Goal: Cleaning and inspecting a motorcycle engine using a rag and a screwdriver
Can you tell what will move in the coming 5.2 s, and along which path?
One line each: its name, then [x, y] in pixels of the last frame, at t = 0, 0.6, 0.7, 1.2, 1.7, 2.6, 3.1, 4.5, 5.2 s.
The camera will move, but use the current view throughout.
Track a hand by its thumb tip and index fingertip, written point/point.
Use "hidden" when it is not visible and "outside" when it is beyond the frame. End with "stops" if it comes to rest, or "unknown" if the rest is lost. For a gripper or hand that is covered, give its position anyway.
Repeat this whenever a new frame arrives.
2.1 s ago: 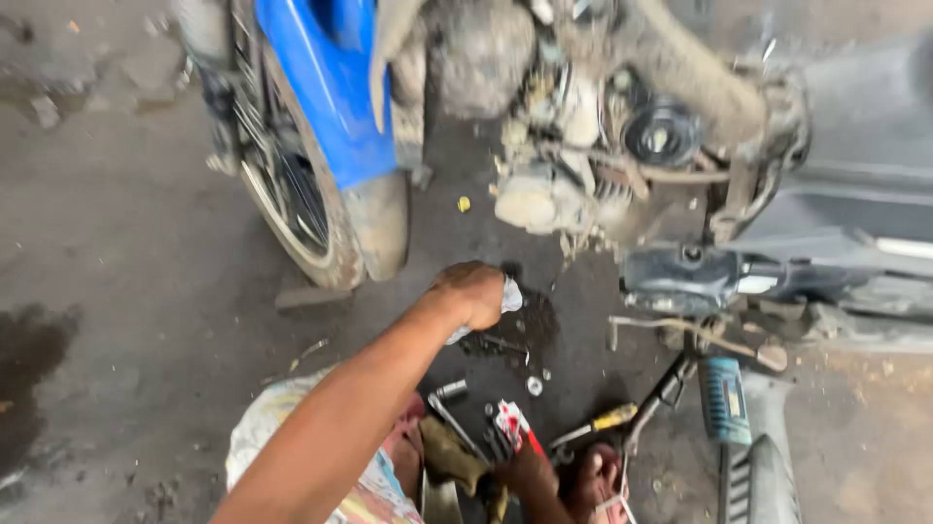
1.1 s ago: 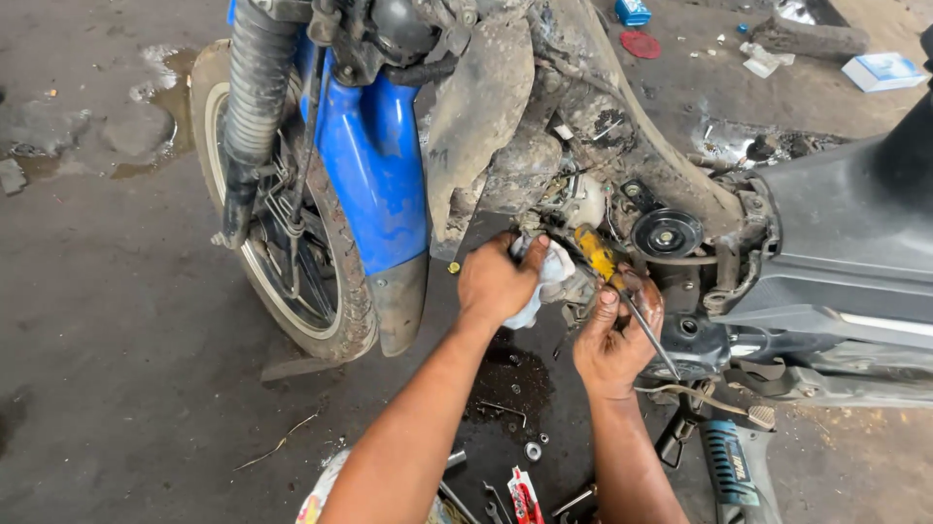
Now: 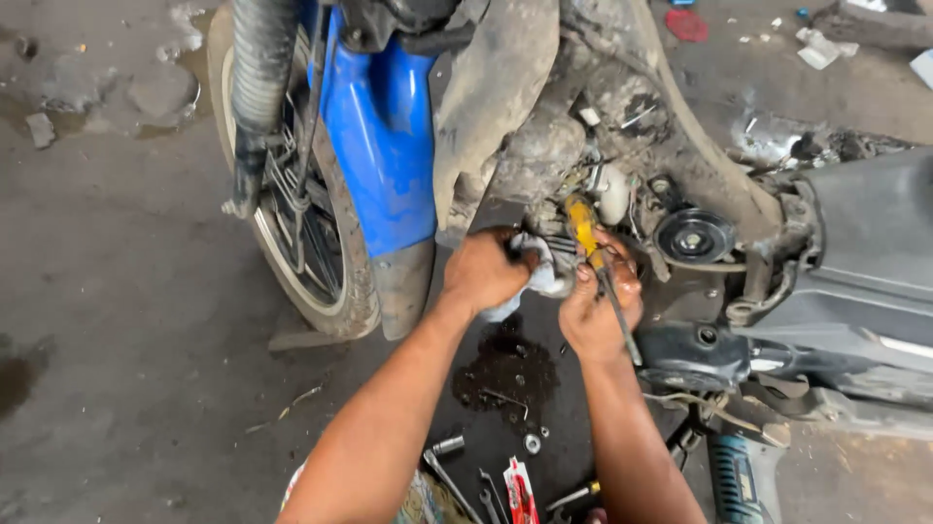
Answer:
white rag: [529, 271] [527, 270] [525, 271] [503, 300] [592, 405] hidden hidden hidden hidden
large yellow-handled screwdriver: [595, 259] [613, 274] [591, 263] [530, 385] [504, 337] [470, 274] [477, 212] [480, 302] [473, 305]
left hand: [537, 256]/[520, 241] [529, 256]/[515, 245] [528, 258]/[512, 247] [497, 298]/[488, 295] [572, 373]/[579, 360] [532, 414]/[540, 404] [531, 410]/[529, 409] [536, 404]/[532, 415] [536, 401]/[534, 415]
right hand: [585, 265]/[595, 261] [616, 257]/[614, 260] [577, 264]/[592, 257] [525, 390]/[511, 376] [556, 448]/[544, 455] [485, 260]/[481, 252] [471, 268]/[460, 246] [465, 280]/[474, 248] [466, 270]/[472, 250]

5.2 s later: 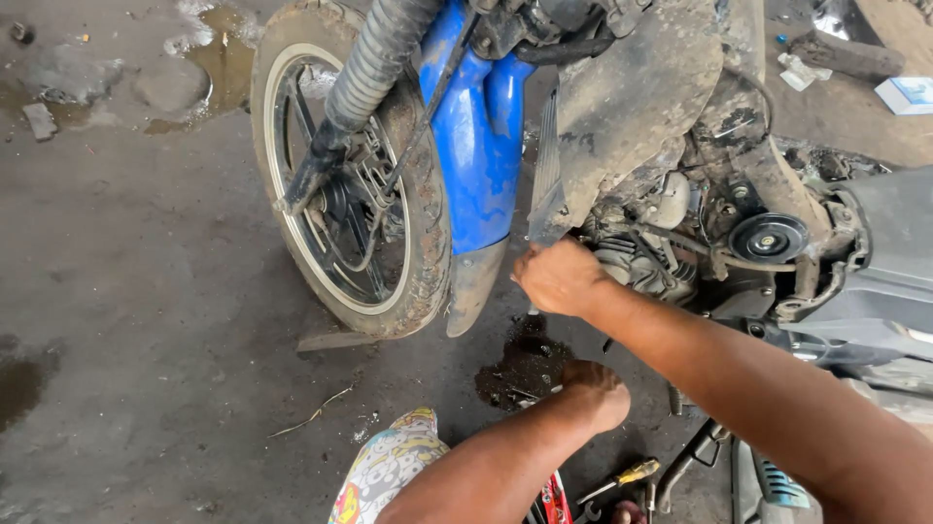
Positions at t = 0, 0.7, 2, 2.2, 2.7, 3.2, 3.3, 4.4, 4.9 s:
white rag: hidden hidden hidden [523, 397] [530, 406] [538, 415] [501, 407] [604, 208] [633, 210]
large yellow-handled screwdriver: [532, 309] hidden [517, 231] [528, 301] [543, 290] [564, 275] [589, 315] hidden hidden
left hand: [594, 400]/[591, 413] [627, 231]/[586, 227] [630, 381]/[616, 393] [607, 388]/[597, 393] [612, 389]/[604, 386] [540, 360]/[536, 354] [510, 372]/[508, 371] [588, 244]/[614, 209] [652, 246]/[647, 214]
right hand: [527, 274]/[528, 255] [648, 503]/[669, 504] [507, 298]/[512, 287] [539, 278]/[546, 277] [531, 274]/[526, 258] [518, 313]/[526, 313] [561, 353]/[566, 354] [545, 480]/[547, 481] [544, 483]/[548, 489]

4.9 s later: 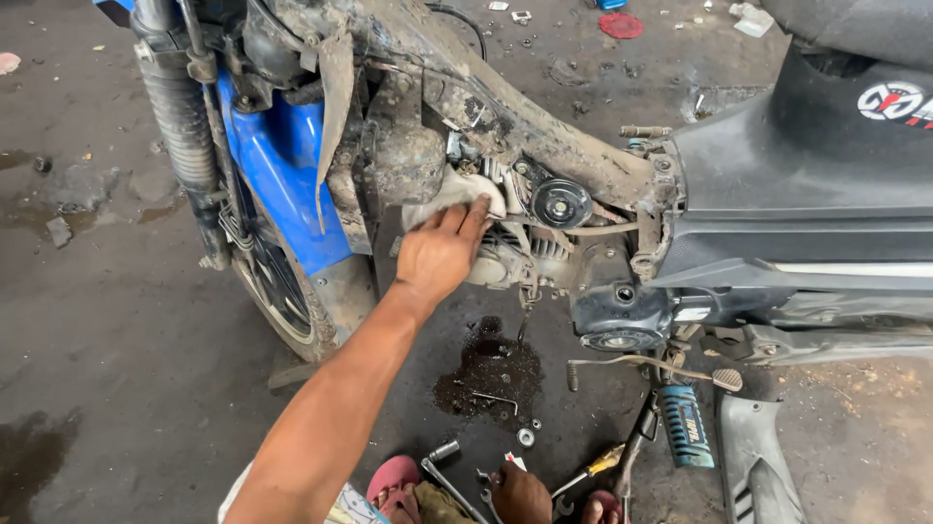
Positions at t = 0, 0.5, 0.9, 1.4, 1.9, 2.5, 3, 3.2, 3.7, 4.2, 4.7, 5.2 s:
white rag: [458, 195] [457, 193] [437, 197] [458, 377] [509, 379] [515, 460] [505, 355] [480, 354] [447, 323] [462, 262] [460, 256] [448, 267]
large yellow-handled screwdriver: hidden hidden hidden hidden hidden hidden [512, 472] [520, 473] [506, 403] [478, 267] [471, 262] [460, 277]
left hand: [483, 225]/[475, 196] [475, 217]/[464, 189] [458, 231]/[465, 210] [470, 375]/[456, 353] [505, 380]/[472, 340] [509, 371]/[516, 387] [499, 362]/[502, 346] [473, 342]/[474, 330] [463, 254]/[464, 261] [469, 200]/[485, 192] [464, 191]/[482, 186] [471, 204]/[484, 216]
right hand: [491, 474]/[501, 480] [495, 473]/[506, 475] [503, 476]/[508, 479] [499, 456]/[513, 450] [523, 367]/[504, 387] [525, 375]/[513, 375] [530, 452]/[545, 454] [532, 498]/[539, 486] [507, 430]/[528, 411] [464, 315]/[496, 289] [456, 311]/[492, 275] [474, 278]/[443, 287]

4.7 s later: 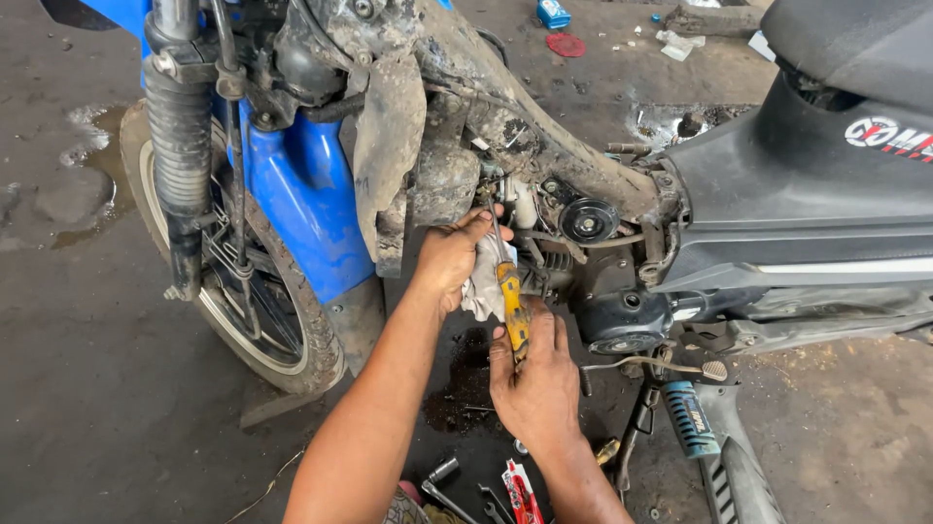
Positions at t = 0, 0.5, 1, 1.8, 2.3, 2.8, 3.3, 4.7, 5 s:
large yellow-handled screwdriver: [509, 287] [510, 303] [513, 289] [512, 287] [507, 314] [515, 289] [522, 290] [516, 295] [514, 285]
left hand: [489, 214]/[503, 209] [498, 228]/[509, 238] stops
right hand: [498, 338]/[529, 298] [517, 303]/[488, 315] [515, 310]/[488, 315] [485, 327]/[515, 313] [519, 311]/[484, 303] [537, 298]/[511, 354] [550, 307]/[529, 334] [522, 286]/[489, 308] [503, 294]/[511, 269]

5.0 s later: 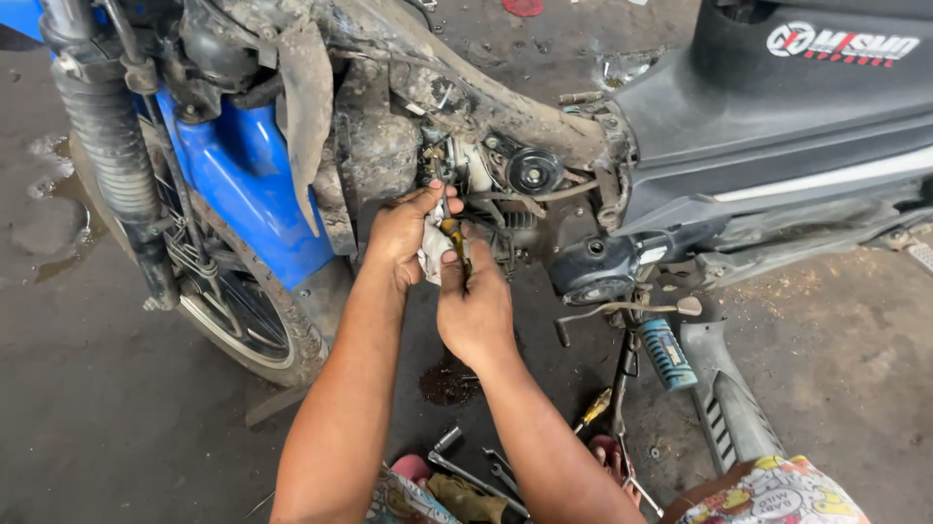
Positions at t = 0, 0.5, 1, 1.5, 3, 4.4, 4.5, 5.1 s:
white rag: [434, 247] [436, 258] [428, 325] [445, 320] [492, 385] [494, 340] [504, 327] [498, 336]
large yellow-handled screwdriver: [453, 236] [456, 250] [482, 383] [504, 485] stops
left hand: [448, 182]/[457, 193] [450, 185]/[461, 194] [439, 259]/[429, 258] [448, 330]/[450, 299] [455, 374]/[469, 377] [503, 292]/[510, 303] [493, 284]/[476, 317] [515, 308]/[496, 346]
right hand: [451, 249]/[461, 226] [465, 247]/[461, 227] [479, 407]/[489, 415] [506, 392]/[508, 383] [512, 425]/[502, 406] [508, 327]/[481, 319] [525, 318]/[518, 315] [503, 339]/[497, 322]

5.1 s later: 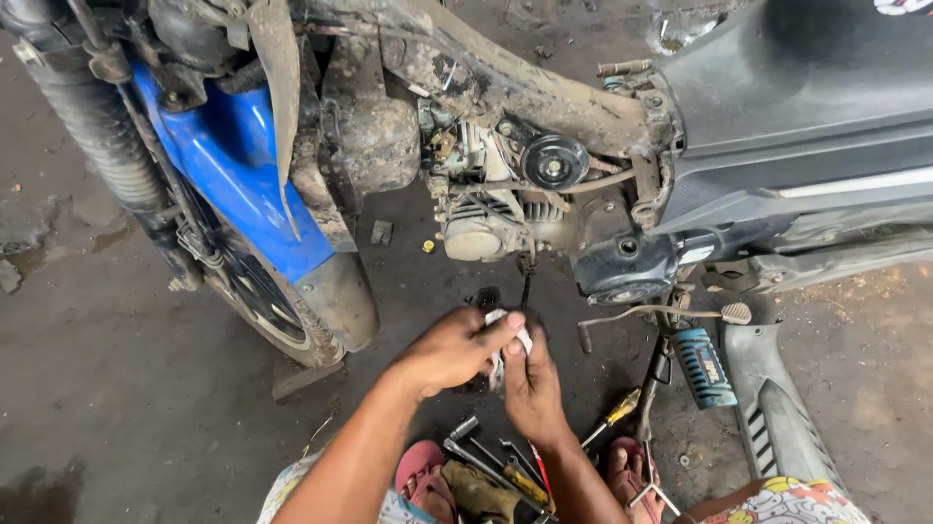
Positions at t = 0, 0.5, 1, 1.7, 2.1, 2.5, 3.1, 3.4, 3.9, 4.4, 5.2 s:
white rag: [506, 344] [450, 313] [444, 192] [468, 211] [477, 171] [451, 206] [454, 166] [466, 180] [462, 176] [443, 184] [490, 389]
left hand: [524, 318]/[501, 357] [454, 302]/[460, 297] [437, 300]/[438, 312] [438, 366]/[444, 352] [448, 373]/[453, 354] [444, 382]/[450, 372] [467, 375]/[470, 374] [456, 378]/[463, 375] [458, 383]/[466, 381] [470, 378]/[471, 369] [492, 377]/[487, 326]
right hand: [512, 346]/[510, 325] [493, 356]/[504, 314] [440, 189]/[463, 166] [469, 192]/[474, 189] [446, 210]/[449, 173] [448, 194]/[444, 171] [451, 180]/[451, 151] [454, 215]/[463, 196] [451, 202]/[465, 188] [420, 235]/[417, 220] [512, 388]/[506, 363]

